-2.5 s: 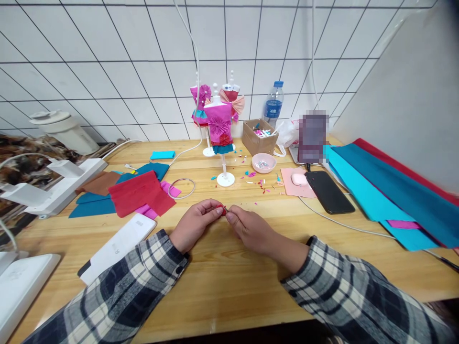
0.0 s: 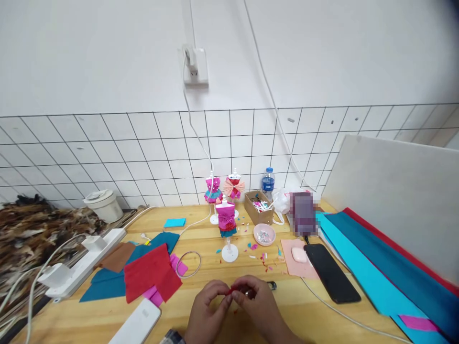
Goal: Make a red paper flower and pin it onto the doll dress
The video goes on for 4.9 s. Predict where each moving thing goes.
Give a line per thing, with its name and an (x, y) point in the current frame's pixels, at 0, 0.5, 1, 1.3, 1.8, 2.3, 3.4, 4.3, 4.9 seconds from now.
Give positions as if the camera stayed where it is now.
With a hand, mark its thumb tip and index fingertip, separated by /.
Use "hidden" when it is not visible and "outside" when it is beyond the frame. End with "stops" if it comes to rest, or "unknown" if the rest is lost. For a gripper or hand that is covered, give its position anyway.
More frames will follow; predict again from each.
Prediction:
small red paper flower: (231, 291) (254, 269) (233, 237) (229, 230) (230, 230) (231, 229) hidden hidden hidden
black thread snips: (271, 286) (271, 286) (271, 286) (271, 286) (271, 286) (271, 286) (256, 291) (265, 284) (276, 293)
small red crepe paper piece: (169, 285) (169, 285) (169, 285) (169, 285) (169, 285) (169, 285) (169, 285) (183, 272) (208, 285)
left hand: (232, 295)/(232, 300) (229, 271)/(222, 254) (232, 245)/(234, 255) (235, 247)/(237, 256) (234, 248)/(236, 254) (233, 249)/(232, 259) (234, 244)/(240, 245) (183, 289)/(185, 294) (202, 278)/(202, 278)
right hand: (232, 294)/(231, 291) (254, 266)/(255, 264) (236, 237)/(237, 237) (232, 230)/(243, 224) (234, 229)/(247, 228) (233, 228)/(246, 229) (266, 297)/(259, 283) (273, 287)/(270, 286) (275, 298)/(267, 292)

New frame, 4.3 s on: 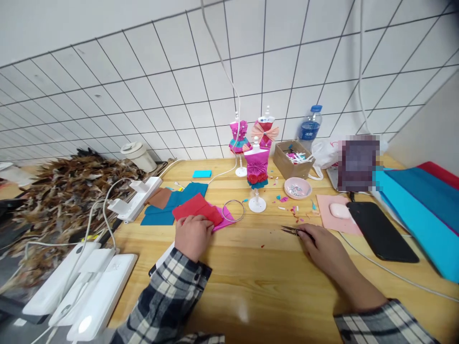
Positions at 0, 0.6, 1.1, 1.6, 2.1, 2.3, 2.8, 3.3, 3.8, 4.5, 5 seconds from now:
black thread snips: (293, 231) (305, 240) (303, 234) (281, 228) (276, 229) (279, 230) (269, 244) (269, 254) (267, 253) (265, 243) (265, 243)
small red crepe paper piece: (211, 214) (235, 226) (245, 231) (260, 230) (252, 224) (254, 227) (245, 218) stops
left hand: (212, 226)/(215, 230) (229, 220)/(229, 220) (243, 226)/(245, 226) (244, 215)/(259, 223) (255, 227)/(257, 222) (263, 237)/(261, 227) (253, 227)/(246, 208) (252, 226)/(245, 210) (254, 230)/(247, 213) (256, 231)/(250, 212) (257, 232)/(249, 208)
right hand: (302, 234)/(296, 233) (302, 243)/(294, 238) (295, 233)/(287, 225) (265, 234)/(266, 229) (262, 234)/(261, 218) (264, 235)/(262, 220) (268, 232)/(263, 246) (263, 236)/(259, 246) (263, 238)/(259, 249) (266, 237)/(263, 249) (265, 236)/(263, 249)

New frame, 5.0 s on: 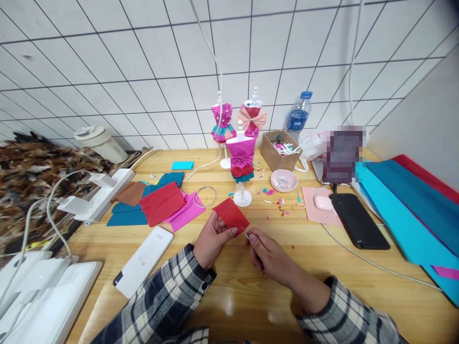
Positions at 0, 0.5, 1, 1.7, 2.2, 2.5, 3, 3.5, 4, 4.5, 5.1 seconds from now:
black thread snips: (250, 241) (247, 239) (249, 240) (248, 238) (245, 235) (256, 223) (259, 222) (261, 222) stops
mini mannequin in magenta dress with red and teal trim: (242, 161) (242, 161) (242, 161) (242, 161) (242, 161) (242, 161) (233, 169) (226, 172) (227, 173) (230, 176) (231, 176)
small red crepe paper piece: (231, 215) (230, 214) (235, 218) (234, 218) (225, 212) (188, 206) (192, 212) stops
left hand: (241, 230)/(233, 203) (239, 229)/(230, 204) (243, 235)/(236, 211) (237, 229)/(235, 207) (227, 218)/(224, 206) (183, 209)/(176, 194) (233, 203)/(228, 190) (234, 193)/(234, 193) (235, 200)/(235, 194) (235, 200)/(236, 198) (237, 209)/(226, 194)
right hand: (250, 234)/(247, 247) (249, 235)/(247, 249) (250, 235)/(247, 247) (249, 232)/(246, 245) (247, 237)/(248, 244) (258, 216)/(255, 207) (232, 197)/(233, 199) (242, 208)/(240, 201) (291, 178)/(286, 178) (284, 180)/(283, 180) (286, 172)/(285, 173)

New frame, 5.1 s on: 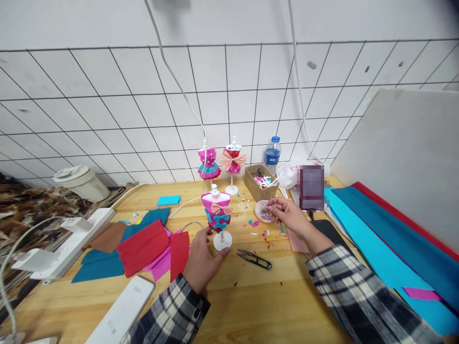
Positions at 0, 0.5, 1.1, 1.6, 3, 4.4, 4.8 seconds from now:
small pin: (268, 207) (242, 273) (220, 272) (224, 279) (223, 212) (228, 207) hidden
left hand: (225, 247)/(213, 231) (242, 277)/(247, 276) (217, 271)/(221, 272) (221, 280)/(229, 281) (223, 238)/(227, 245) (226, 240)/(228, 247) (224, 240)/(228, 240)
right hand: (267, 207)/(267, 207) (243, 274)/(244, 276) (239, 262)/(236, 262) (236, 282)/(228, 273) (230, 218)/(224, 213) (235, 220)/(226, 209) (284, 204)/(282, 201)

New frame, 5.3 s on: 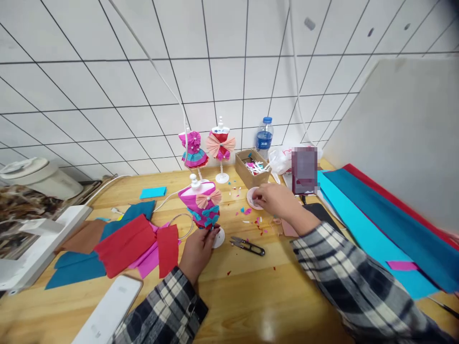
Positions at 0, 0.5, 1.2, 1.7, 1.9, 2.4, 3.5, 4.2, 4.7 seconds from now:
mini mannequin in magenta dress with red and teal trim: (202, 207) (205, 209) (212, 204) (213, 203) (214, 203) (215, 204) (202, 199) stops
small pin: hidden hidden (226, 207) (217, 201) (219, 199) (217, 200) hidden hidden hidden
right hand: (258, 202)/(254, 202) (233, 245)/(233, 250) (234, 214)/(232, 208) (223, 204)/(219, 202) (224, 203)/(221, 201) (223, 204)/(219, 203) (261, 199)/(260, 200) (260, 201)/(259, 200) (255, 193)/(253, 192)

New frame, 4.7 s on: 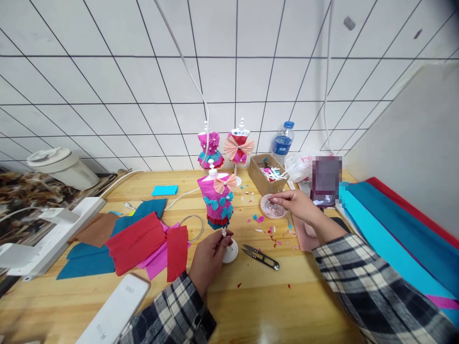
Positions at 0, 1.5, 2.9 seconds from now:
mini mannequin in magenta dress with red and teal trim: (217, 201) (238, 207) (217, 202)
small pin: (271, 200) (235, 207) hidden
left hand: (228, 238)/(231, 237) (236, 247)/(239, 250) (228, 237)/(230, 239)
right hand: (271, 200)/(268, 199) (240, 210)/(239, 207) (282, 209)/(277, 208)

